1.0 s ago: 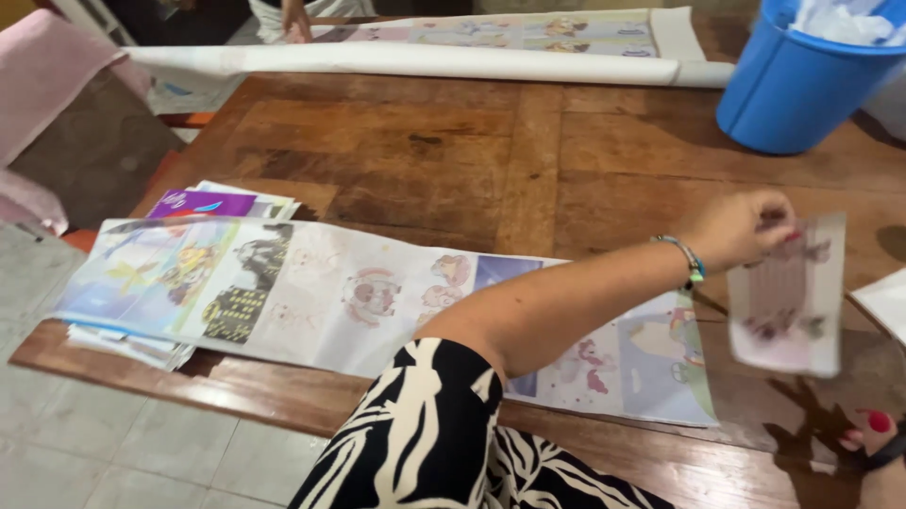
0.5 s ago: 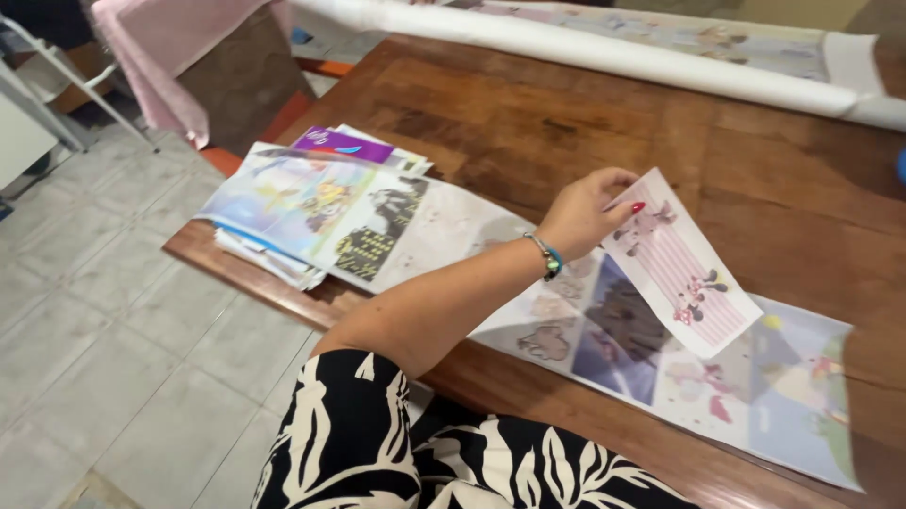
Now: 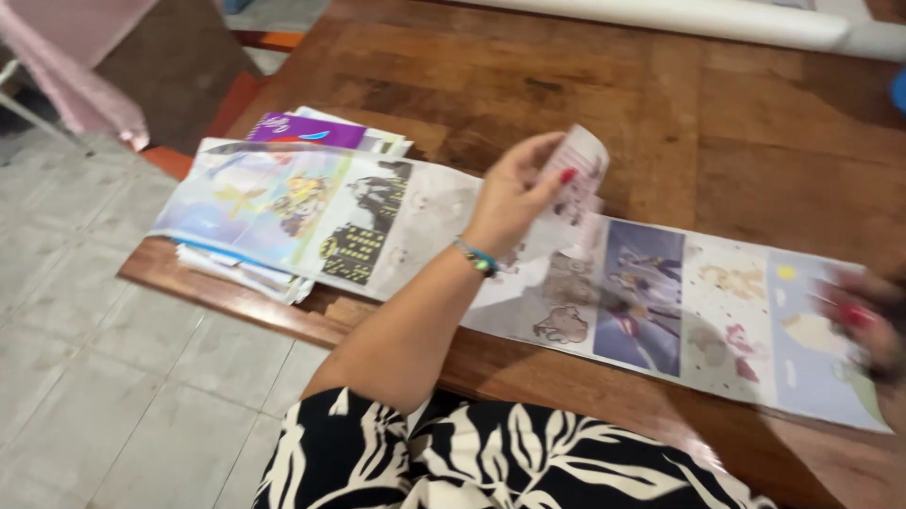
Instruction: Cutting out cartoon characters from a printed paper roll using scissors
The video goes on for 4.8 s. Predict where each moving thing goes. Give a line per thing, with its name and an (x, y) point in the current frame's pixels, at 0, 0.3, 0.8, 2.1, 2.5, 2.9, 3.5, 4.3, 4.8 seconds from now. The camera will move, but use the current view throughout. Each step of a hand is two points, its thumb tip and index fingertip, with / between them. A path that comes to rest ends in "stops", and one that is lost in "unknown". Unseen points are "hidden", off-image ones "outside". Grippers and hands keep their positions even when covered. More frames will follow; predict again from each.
pink striped Minnie Mouse paper cutout: (571, 191) (562, 171) (592, 216) (589, 282) (595, 259) (580, 262) (579, 282) stops
black-handled scissors: (858, 304) (710, 218) (657, 235) (717, 227) (659, 245) (728, 257) (686, 295) (678, 295) (677, 294)
left hand: (572, 175)/(568, 134) (550, 160)/(542, 119) (576, 189)/(591, 149) (594, 219)/(597, 236) (590, 215)/(597, 230) (589, 231)/(571, 248) (592, 253)/(582, 268) (595, 257)/(592, 271) (595, 257)/(591, 270)
right hand: (827, 291)/(847, 261) (676, 253)/(689, 235) (651, 272)/(629, 260) (689, 266)/(689, 236) (645, 293)/(647, 256) (735, 321)/(718, 273) (710, 362)/(692, 302) (706, 361)/(684, 304) (717, 362)/(685, 304)

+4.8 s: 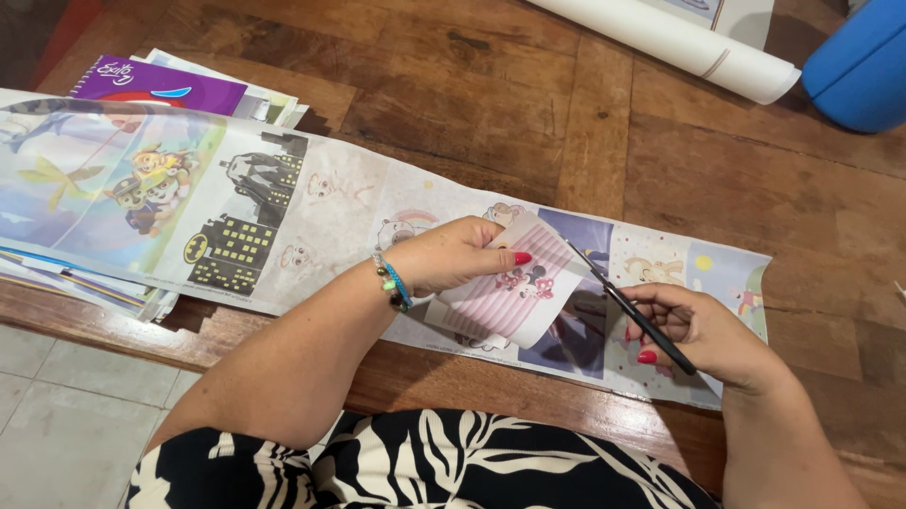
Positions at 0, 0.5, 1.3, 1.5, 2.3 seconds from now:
pink striped Minnie Mouse paper cutout: (508, 287) (506, 282) (503, 282) (502, 282) (515, 306)
left hand: (528, 259)/(524, 271) (524, 247)/(506, 267) (523, 247)/(511, 270) (522, 247)/(513, 268) (537, 271)/(523, 294)
right hand: (646, 360)/(617, 299) (646, 357)/(620, 297) (633, 348)/(619, 295) (634, 348)/(619, 295) (623, 359)/(606, 301)

